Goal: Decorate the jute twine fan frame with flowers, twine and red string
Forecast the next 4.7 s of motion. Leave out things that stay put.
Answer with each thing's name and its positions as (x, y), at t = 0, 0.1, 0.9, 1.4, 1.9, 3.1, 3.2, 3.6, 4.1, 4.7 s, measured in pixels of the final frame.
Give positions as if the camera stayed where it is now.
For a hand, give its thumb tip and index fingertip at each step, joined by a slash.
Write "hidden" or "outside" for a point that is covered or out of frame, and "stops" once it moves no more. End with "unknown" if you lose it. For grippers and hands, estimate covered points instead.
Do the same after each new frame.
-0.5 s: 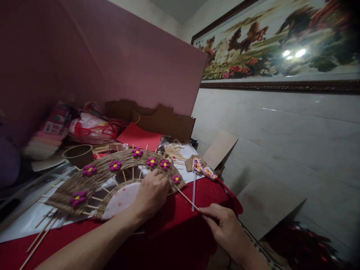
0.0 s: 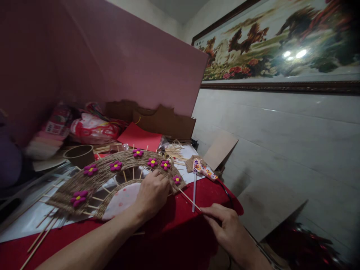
thin wooden stick: (190, 200) (187, 199) (183, 189) (180, 186) (180, 185) (178, 177) (175, 174) (169, 168) (169, 143) (154, 156)
left hand: (168, 183)/(166, 189) (168, 183)/(167, 189) (168, 183)/(167, 189) (168, 183)/(166, 190) (168, 183)/(166, 190) (168, 183)/(166, 190) (168, 183)/(166, 189) (168, 183)/(167, 189) (154, 156)/(160, 156) (128, 144)/(141, 146)
right hand: (204, 213)/(195, 212) (203, 213)/(194, 212) (195, 201)/(186, 198) (192, 198)/(183, 195) (192, 199)/(183, 195) (188, 186)/(180, 184) (185, 184)/(177, 181) (180, 177)/(170, 177) (171, 158)/(171, 161) (151, 164)/(151, 161)

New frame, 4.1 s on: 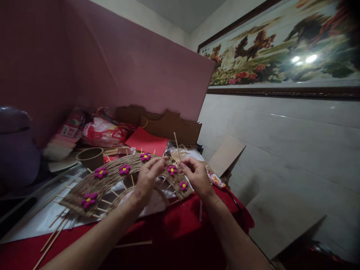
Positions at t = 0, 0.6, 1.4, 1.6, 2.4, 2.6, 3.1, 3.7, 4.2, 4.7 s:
thin wooden stick: (178, 148) (162, 160) (182, 145) (177, 150) (193, 146) (191, 148) (188, 149) (196, 143) (177, 156) hidden
left hand: (163, 161)/(169, 161) (138, 148)/(150, 151) (155, 154)/(158, 158) (167, 166)/(168, 163) (151, 155)/(149, 160) (154, 159)/(153, 163) (149, 157)/(152, 158) (143, 151)/(144, 150) (143, 150)/(140, 156) (138, 143)/(139, 139)
right hand: (180, 163)/(179, 166) (159, 168)/(159, 165) (177, 153)/(177, 162) (173, 159)/(173, 167) (187, 146)/(178, 155) (185, 151)/(177, 158) (184, 153)/(176, 159) (195, 151)/(192, 153) (183, 160)/(182, 160) (202, 163)/(193, 171)

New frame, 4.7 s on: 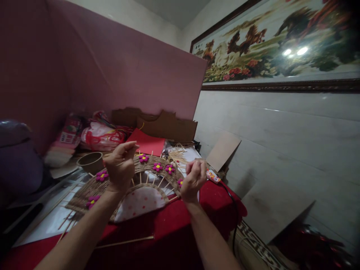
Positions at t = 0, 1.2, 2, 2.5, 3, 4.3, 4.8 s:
left hand: (136, 147)/(137, 143) (58, 177)/(56, 182) (67, 172)/(75, 170) (48, 204)/(50, 209) (56, 183)/(54, 185) (125, 156)/(123, 153) (128, 153)/(121, 150)
right hand: (196, 162)/(189, 169) (161, 197)/(160, 205) (163, 198)/(160, 205) (163, 200)/(159, 208) (148, 219)/(152, 225) (93, 242)/(124, 226) (101, 226)/(128, 224)

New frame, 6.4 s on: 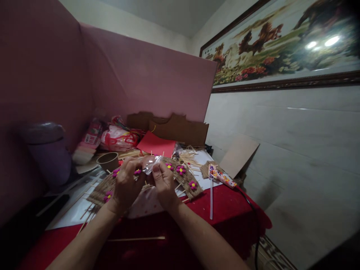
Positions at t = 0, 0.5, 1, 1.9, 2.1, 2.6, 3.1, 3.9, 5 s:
small clear plastic bag: (151, 164) (154, 166) (153, 166) (150, 160) (146, 160) (144, 163) (146, 168) (143, 170) (146, 170)
left hand: (144, 168)/(144, 170) (143, 169)/(145, 168) (147, 176)/(148, 177) (144, 171)/(145, 179) (145, 172)/(146, 180) (150, 177)/(149, 185) (141, 162)/(145, 161) (144, 165)/(144, 167) (144, 163)/(145, 166)
right hand: (154, 167)/(148, 175) (151, 174)/(148, 176) (148, 179)/(145, 180) (152, 176)/(152, 176) (153, 175)/(146, 169) (155, 170)/(146, 166) (149, 170)/(149, 165) (144, 176)/(142, 167) (149, 171)/(146, 173)

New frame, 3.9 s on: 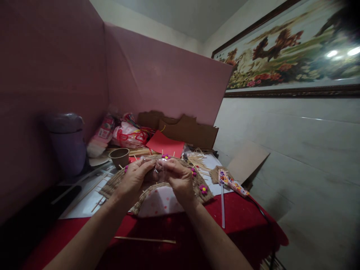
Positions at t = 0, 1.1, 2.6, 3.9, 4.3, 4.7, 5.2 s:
left hand: (159, 162)/(159, 165) (160, 161)/(159, 164) (156, 158)/(154, 161) (154, 157)/(152, 158) (153, 157)/(152, 160) (154, 157)/(152, 158) (159, 159)/(157, 159)
right hand: (159, 173)/(159, 164) (164, 169)/(160, 171) (167, 161)/(168, 166) (168, 161)/(167, 163) (170, 162)/(171, 163) (168, 161)/(164, 166) (165, 164)/(166, 163)

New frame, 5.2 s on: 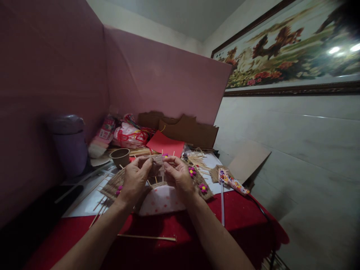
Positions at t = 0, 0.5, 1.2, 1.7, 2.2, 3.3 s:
small clear plastic bag: (158, 164) (156, 163) (157, 159) (155, 154) (143, 136) (141, 150)
left hand: (158, 158)/(156, 158) (155, 155)/(152, 158) (157, 160)/(153, 160) (153, 154)/(151, 155) (141, 133)/(138, 137) (172, 161)/(173, 166)
right hand: (164, 163)/(166, 163) (159, 167)/(156, 162) (175, 155)/(167, 158) (170, 157)/(167, 164) (167, 159)/(164, 161) (174, 157)/(169, 157)

